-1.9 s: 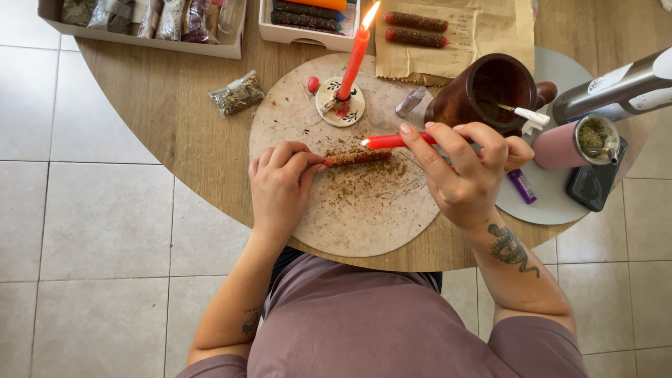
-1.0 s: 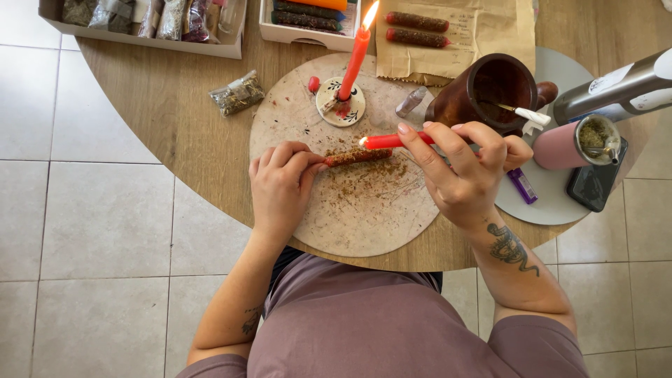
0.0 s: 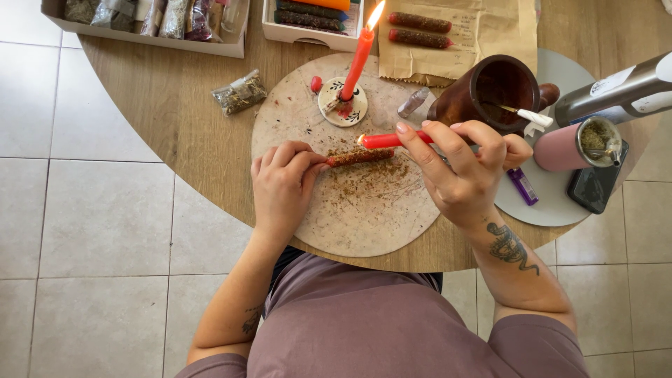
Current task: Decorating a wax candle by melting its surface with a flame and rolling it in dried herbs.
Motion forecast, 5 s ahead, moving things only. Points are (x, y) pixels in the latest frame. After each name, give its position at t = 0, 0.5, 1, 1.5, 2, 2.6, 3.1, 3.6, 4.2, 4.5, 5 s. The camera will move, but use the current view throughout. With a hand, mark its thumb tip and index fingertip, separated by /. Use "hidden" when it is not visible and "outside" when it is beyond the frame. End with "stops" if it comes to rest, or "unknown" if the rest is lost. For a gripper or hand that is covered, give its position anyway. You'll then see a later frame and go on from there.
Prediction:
small plain red candle: (399, 140) (395, 140) (393, 140) (391, 140) (388, 140) (384, 141) (380, 142) (377, 143) (396, 138) (417, 135) (448, 133)
right hand: (432, 130)/(402, 129) (428, 131)/(400, 130) (424, 131)/(396, 130) (418, 131)/(394, 130) (417, 132)/(391, 130) (415, 132)/(386, 130) (410, 133)/(384, 131) (411, 133)/(382, 131) (426, 128)/(398, 128) (448, 128)/(423, 127) (475, 123)/(451, 119)

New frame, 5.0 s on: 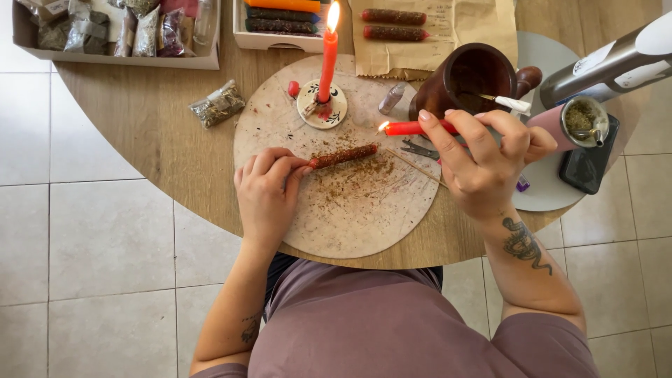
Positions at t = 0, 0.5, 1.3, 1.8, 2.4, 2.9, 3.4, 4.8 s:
small plain red candle: (420, 128) (420, 129) (426, 128) (509, 130) (453, 183) (459, 178) (465, 173) (465, 173)
right hand: (446, 116)/(422, 114) (452, 118)/(424, 115) (448, 114)/(429, 115) (466, 175)/(471, 148) (439, 191)/(444, 178) (402, 172)/(402, 162) (387, 162)/(383, 148) (399, 169)/(389, 159)

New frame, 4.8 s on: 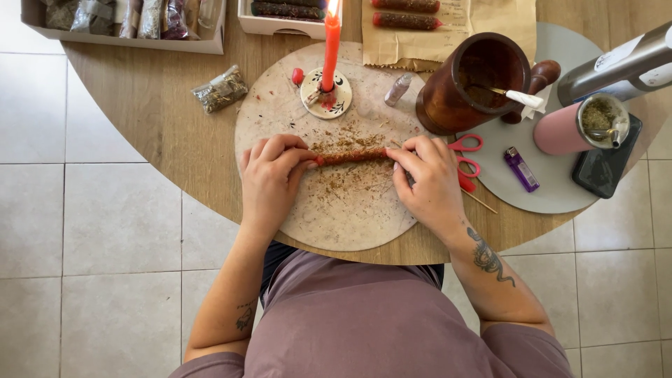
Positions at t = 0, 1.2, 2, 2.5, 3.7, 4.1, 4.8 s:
gold spoon with white handle: (507, 93) (507, 93) (505, 62) (505, 92) (401, 148) (405, 146) (436, 138)
right hand: (399, 165)/(389, 154) (508, 95)/(523, 92) (543, 61)/(515, 55) (538, 89)/(518, 92) (424, 152)/(410, 147) (431, 149)/(413, 145) (464, 149)/(443, 138)

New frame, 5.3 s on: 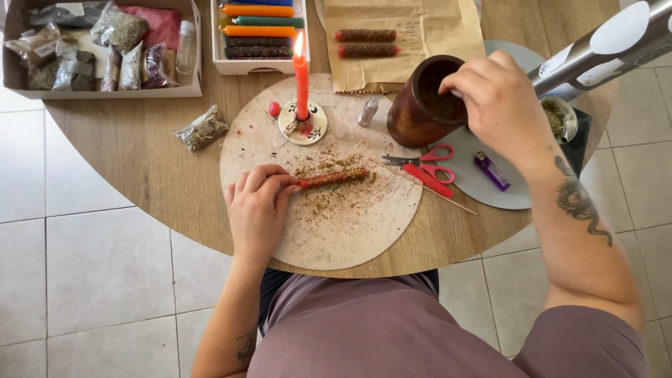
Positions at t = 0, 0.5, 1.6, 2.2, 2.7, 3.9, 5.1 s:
gold spoon with white handle: (446, 91) (468, 104) (360, 171) (354, 172) (456, 87) (461, 106) (346, 174)
right hand: (461, 85)/(445, 89) (492, 98)/(476, 101) (385, 168)/(365, 166) (377, 174)/(363, 171) (486, 82)/(467, 82) (481, 102)/(465, 106) (374, 173)/(351, 170)

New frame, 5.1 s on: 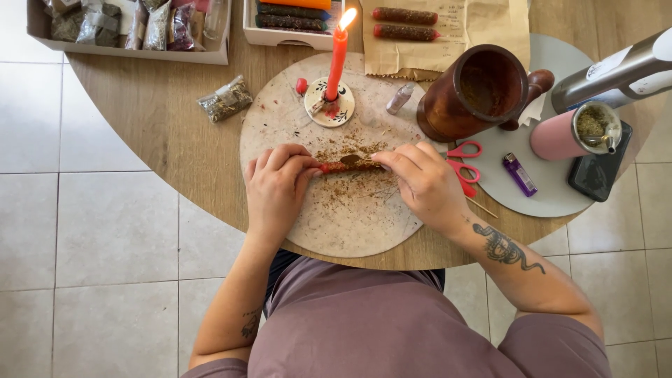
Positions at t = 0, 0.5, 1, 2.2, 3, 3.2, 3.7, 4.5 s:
gold spoon with white handle: (371, 161) (374, 161) (370, 153) (373, 158) (507, 99) (501, 110) (493, 101) (354, 164)
right hand: (401, 163)/(376, 158) (404, 165)/(380, 158) (393, 159)/(377, 153) (393, 162)/(380, 159) (521, 94)/(506, 94) (519, 104)/(501, 107) (513, 105)/(500, 99) (384, 171)/(359, 159)

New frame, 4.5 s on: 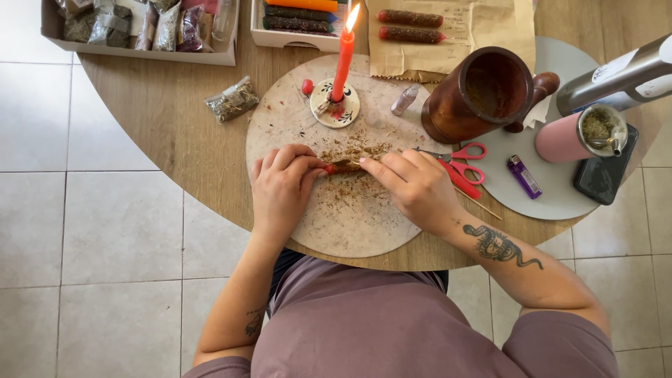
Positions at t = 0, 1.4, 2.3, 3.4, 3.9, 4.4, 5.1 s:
gold spoon with white handle: (359, 164) (512, 102) (350, 159) (364, 164) (358, 159) (518, 87) (514, 102)
right hand: (388, 171)/(364, 159) (536, 99)/(524, 99) (379, 164)/(359, 158) (394, 171)/(374, 165) (388, 168)/(367, 160) (538, 84)/(532, 86) (406, 176)/(403, 165)

